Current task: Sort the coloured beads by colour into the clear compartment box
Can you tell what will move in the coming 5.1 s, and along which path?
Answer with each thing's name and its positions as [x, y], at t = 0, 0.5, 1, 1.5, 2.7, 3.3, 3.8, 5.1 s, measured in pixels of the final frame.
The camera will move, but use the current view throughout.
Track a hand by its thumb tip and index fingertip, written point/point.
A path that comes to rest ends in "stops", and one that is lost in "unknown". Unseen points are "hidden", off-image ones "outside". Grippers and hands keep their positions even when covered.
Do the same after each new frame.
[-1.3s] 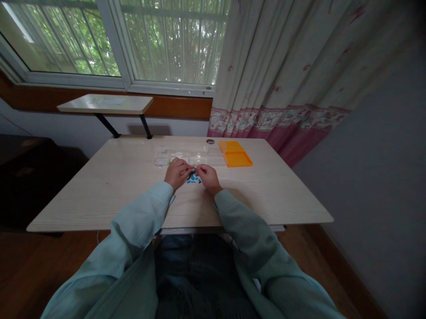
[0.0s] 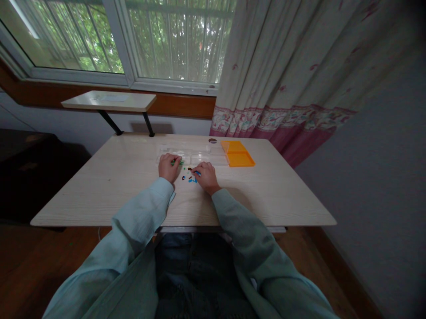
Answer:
left hand: [181, 158]/[181, 160] [181, 158]/[181, 160] [181, 158]/[181, 160] [181, 158]/[181, 160] [187, 163]/[189, 159] [194, 169]/[194, 166] [179, 157]/[180, 157] [194, 170]/[194, 165]
right hand: [193, 173]/[192, 172] [194, 173]/[193, 171] [195, 172]/[194, 172] [193, 172]/[193, 172] [196, 165]/[196, 166] [195, 164]/[195, 168] [191, 173]/[190, 171] [196, 164]/[194, 165]

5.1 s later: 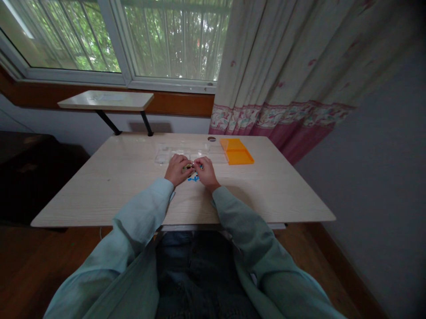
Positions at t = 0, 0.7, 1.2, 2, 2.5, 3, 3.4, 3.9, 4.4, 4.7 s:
left hand: [193, 169]/[193, 164] [191, 167]/[193, 163] [191, 166]/[194, 164] [175, 155]/[176, 155] [176, 155]/[176, 157] [177, 156]/[176, 157] [173, 156]/[176, 153] [194, 169]/[196, 165] stops
right hand: [195, 163]/[194, 164] [194, 162]/[193, 165] [195, 163]/[193, 164] [211, 169]/[209, 168] [206, 181]/[204, 180] [206, 178]/[206, 178] [207, 167]/[206, 168] [198, 165]/[200, 161] stops

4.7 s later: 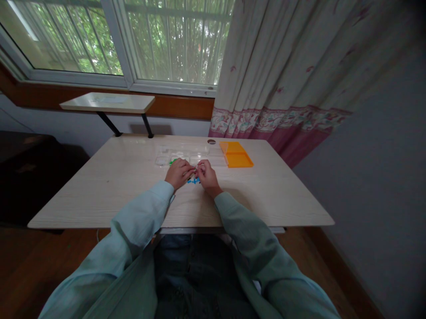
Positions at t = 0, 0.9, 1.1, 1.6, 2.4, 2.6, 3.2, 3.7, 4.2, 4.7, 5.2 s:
left hand: [194, 171]/[195, 169] [174, 157]/[173, 157] [174, 157]/[174, 157] [172, 156]/[174, 155] [188, 166]/[192, 161] [187, 165]/[190, 162] [176, 159]/[174, 159] [179, 163]/[183, 156] [189, 171]/[191, 170] [188, 169]/[191, 167] [189, 166]/[184, 176]
right hand: [198, 168]/[197, 166] [186, 171]/[183, 168] [185, 171]/[184, 170] [186, 171]/[184, 172] [192, 163]/[189, 165] [192, 164]/[188, 165] [220, 161]/[215, 161] [212, 167]/[210, 167] [207, 172]/[202, 168] [205, 172]/[200, 167] [211, 170]/[206, 168]

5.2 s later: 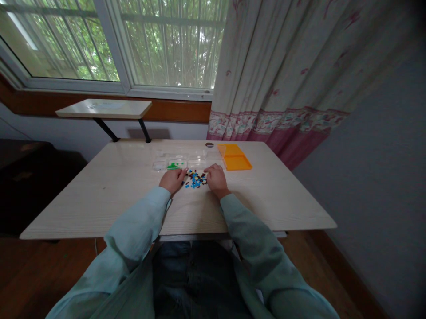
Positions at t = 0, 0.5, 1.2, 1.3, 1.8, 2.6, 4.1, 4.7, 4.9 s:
black and yellow bead: hidden hidden hidden hidden hidden hidden [206, 160] [196, 163] [192, 162]
left hand: [188, 170]/[183, 180] [189, 170]/[188, 181] [196, 179]/[195, 187] [198, 183]/[198, 189] [196, 180]/[197, 183] [194, 177]/[193, 186] [194, 166]/[196, 170] [193, 164]/[195, 166] [189, 162]/[191, 163]
right hand: [210, 173]/[204, 171] [211, 174]/[205, 171] [219, 172]/[213, 172] [219, 173]/[213, 173] [216, 174]/[212, 176] [212, 179]/[206, 184] [208, 160]/[208, 161] [200, 162]/[199, 164] [201, 164]/[200, 165]

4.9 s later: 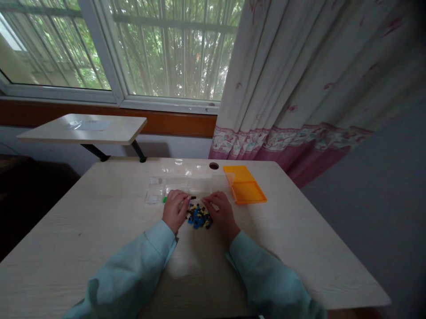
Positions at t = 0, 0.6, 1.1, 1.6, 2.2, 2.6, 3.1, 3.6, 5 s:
left hand: [190, 198]/[192, 198] [191, 198]/[193, 196] [193, 196]/[193, 195] [190, 196]/[190, 194] [190, 196]/[191, 195] [190, 197]/[193, 193] [199, 208]/[202, 201] [193, 200]/[194, 198] [193, 199]/[193, 197]
right hand: [205, 201]/[203, 201] [206, 210]/[204, 207] [205, 212]/[204, 209] [205, 206]/[208, 206] [206, 205]/[208, 205] [206, 205]/[207, 205] [204, 205]/[205, 206] [203, 210]/[202, 209] [203, 214]/[203, 212]

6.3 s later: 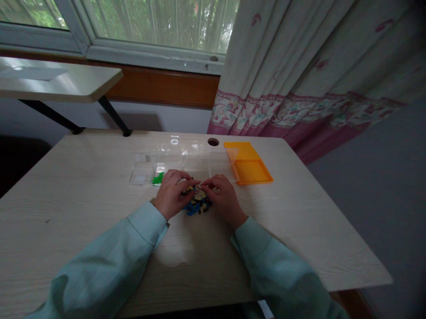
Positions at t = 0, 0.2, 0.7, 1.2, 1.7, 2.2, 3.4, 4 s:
left hand: [195, 190]/[199, 182] [196, 190]/[198, 184] [191, 182]/[188, 180] [190, 181]/[189, 178] [189, 179]/[188, 178] [188, 178]/[188, 177] [188, 181]/[191, 178] [191, 184]/[191, 183]
right hand: [201, 186]/[202, 187] [199, 187]/[200, 189] [202, 190]/[199, 187] [197, 195]/[195, 190] [190, 196]/[190, 193] [192, 194]/[191, 193] [198, 188]/[194, 185] [199, 188]/[194, 184]

